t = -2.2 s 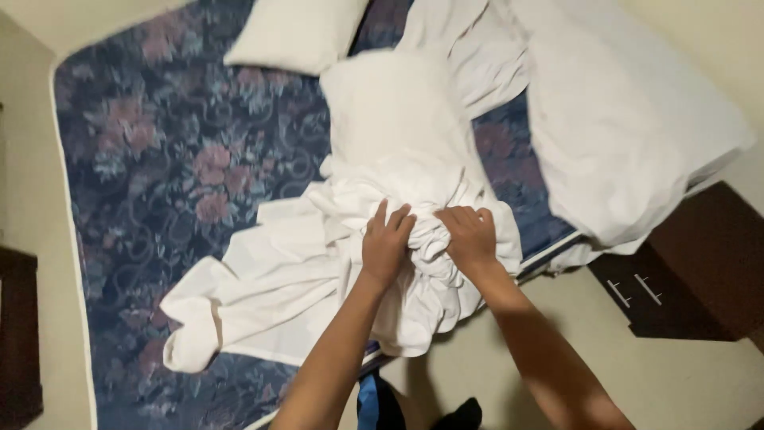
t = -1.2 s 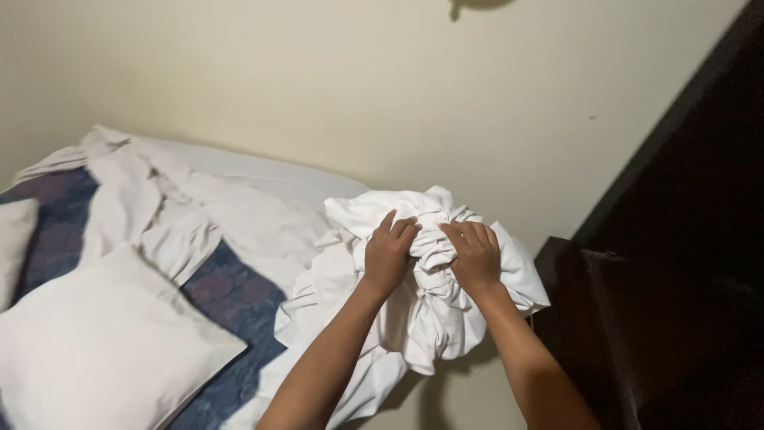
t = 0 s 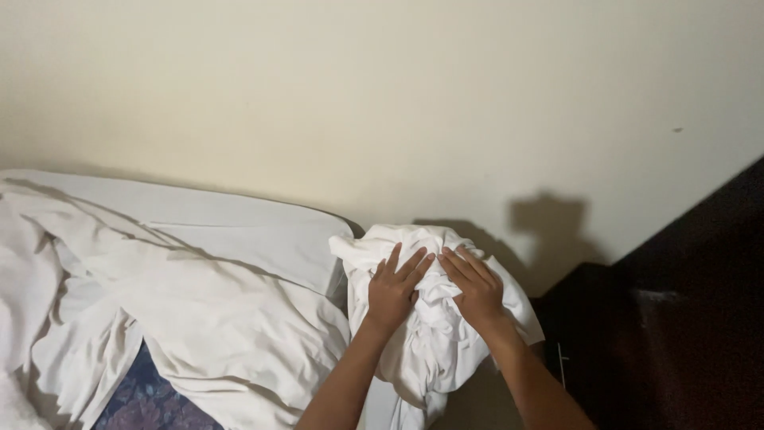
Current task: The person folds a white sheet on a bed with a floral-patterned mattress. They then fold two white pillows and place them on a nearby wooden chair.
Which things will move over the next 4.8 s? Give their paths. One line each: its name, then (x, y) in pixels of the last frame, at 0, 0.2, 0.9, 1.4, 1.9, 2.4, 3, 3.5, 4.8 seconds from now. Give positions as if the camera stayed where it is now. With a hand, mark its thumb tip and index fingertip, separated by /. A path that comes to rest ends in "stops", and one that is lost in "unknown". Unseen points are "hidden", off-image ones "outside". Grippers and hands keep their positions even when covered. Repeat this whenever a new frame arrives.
white bed sheet: (432, 311) (424, 294) (408, 300) (408, 300) (408, 300) (408, 300) hidden hidden hidden
left hand: (414, 286)/(433, 254) (409, 259)/(424, 227) (401, 296)/(391, 269) (334, 398)/(312, 383) outside outside outside outside outside
right hand: (460, 279)/(441, 256) (451, 248)/(432, 229) (405, 283)/(390, 266) (336, 391)/(306, 380) outside outside outside outside outside

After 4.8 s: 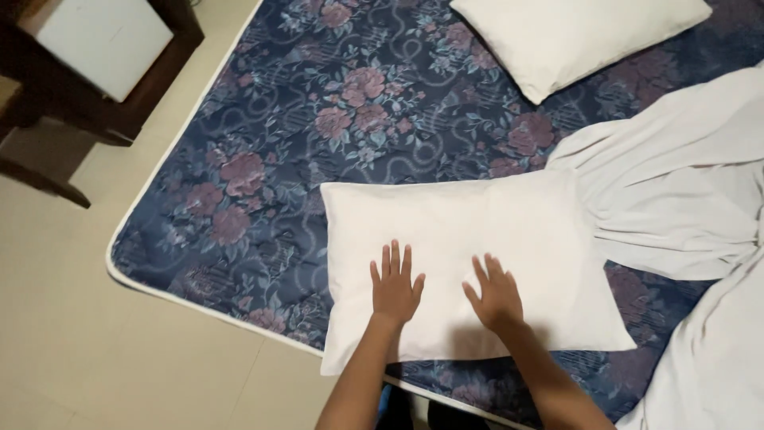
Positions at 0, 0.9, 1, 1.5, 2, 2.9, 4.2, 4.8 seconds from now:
white pillow: (466, 269) (468, 275) (468, 274) (474, 274) (417, 193) (433, 283) (420, 274) (420, 267)
left hand: (423, 276)/(406, 246) (435, 279)/(417, 252) (435, 279)/(418, 253) (433, 271)/(412, 249) (387, 212)/(357, 181) (419, 325)/(398, 300) (428, 379)/(420, 350) (418, 362)/(417, 354)
right hand: (465, 283)/(480, 255) (465, 208)/(467, 193) (466, 206)/(465, 198) (473, 208)/(471, 208) (467, 205)/(457, 200) (434, 303)/(427, 267) (460, 364)/(449, 330) (476, 324)/(470, 318)

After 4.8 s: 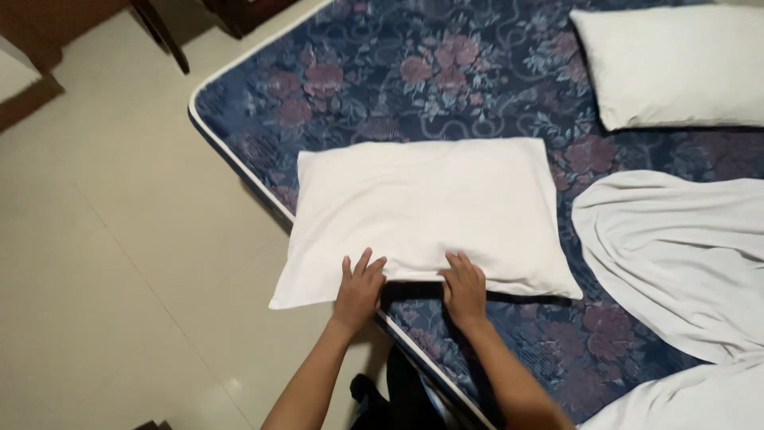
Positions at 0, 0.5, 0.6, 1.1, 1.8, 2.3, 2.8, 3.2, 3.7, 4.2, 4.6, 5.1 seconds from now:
white pillow: (420, 217) (428, 161) (414, 182) (374, 216) (363, 209) (287, 123) (295, 144) (286, 128) (270, 117) (199, 88) (74, 14) outside
left hand: (380, 282)/(383, 274) (376, 106)/(373, 99) (363, 124)/(358, 120) (339, 197)/(322, 184) (306, 178)/(303, 168) (231, 140)/(224, 122) (243, 152)/(225, 113) (234, 112)/(221, 81) (215, 96)/(213, 86) (114, 29)/(115, 21) outside outside
right hand: (444, 281)/(441, 272) (478, 109)/(468, 97) (443, 126)/(442, 120) (388, 199)/(384, 181) (368, 170)/(361, 155) (314, 132)/(300, 116) (299, 136)/(280, 106) (285, 112)/(271, 83) (240, 81)/(242, 59) (170, 23)/(178, 20) outside outside

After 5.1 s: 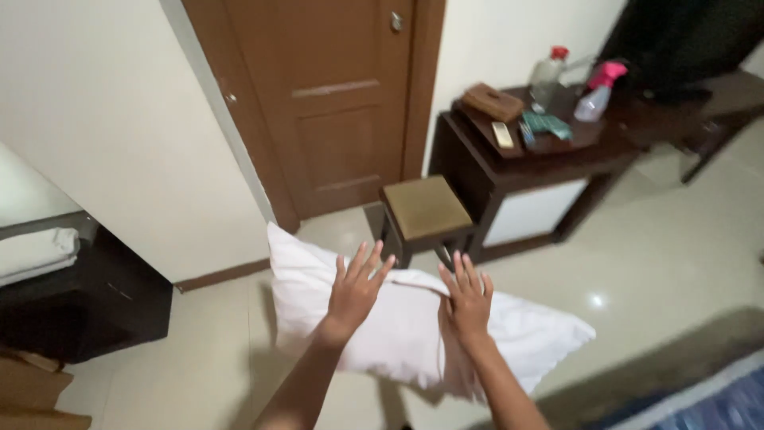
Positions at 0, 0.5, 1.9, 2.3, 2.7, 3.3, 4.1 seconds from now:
white pillow: (412, 325) (405, 227) (436, 159) (448, 179) stops
left hand: (374, 275)/(390, 254) (377, 204)/(387, 189) (442, 134)/(451, 127) (419, 170)/(437, 159) (414, 180)/(432, 173) (415, 167)/(414, 167) (421, 179)/(434, 176)
right hand: (448, 289)/(442, 264) (429, 217)/(423, 196) (464, 155)/(473, 147) (429, 193)/(449, 191) (423, 194)/(440, 189) (424, 189)/(425, 189) (425, 191)/(429, 191)

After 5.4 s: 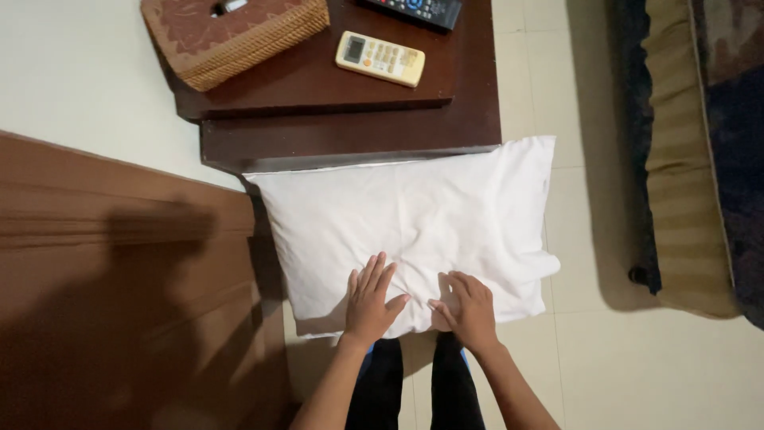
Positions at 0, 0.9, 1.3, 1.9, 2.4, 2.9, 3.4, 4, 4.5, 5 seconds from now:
white pillow: (406, 241) (408, 240) (411, 260) (414, 258) (414, 258) (414, 258) (414, 258) (414, 258) (414, 258) hidden
left hand: (406, 296)/(394, 265) (385, 307)/(395, 288) (381, 341)/(393, 312) (398, 272)/(384, 236) (407, 273)/(392, 239) (496, 297)/(499, 259) outside outside outside outside
right hand: (437, 298)/(448, 273) (447, 307)/(440, 302) (446, 339)/(440, 332) (430, 276)/(445, 243) (438, 289)/(453, 254) (503, 312)/(519, 273) outside outside outside outside

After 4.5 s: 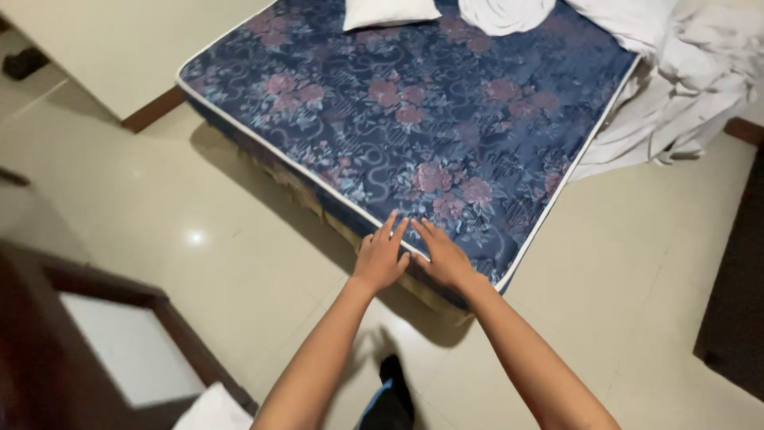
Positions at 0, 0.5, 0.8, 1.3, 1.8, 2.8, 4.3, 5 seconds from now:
off-white pillow: (389, 12) (389, 12) (389, 12) (389, 12) (389, 12) (389, 12) (361, 40) (348, 68)
left hand: (406, 259)/(404, 221) (389, 183)/(389, 147) (379, 149)/(381, 114) (310, 72)/(310, 39) (316, 53)/(317, 25) (329, 47)/(334, 33) (310, 67)/(311, 67) (302, 107)/(305, 106)
right hand: (415, 258)/(415, 220) (394, 182)/(398, 149) (388, 151)/(393, 121) (325, 67)/(327, 38) (324, 47)/(324, 21) (349, 80)/(364, 67) (320, 80)/(331, 58) (304, 117)/(314, 96)

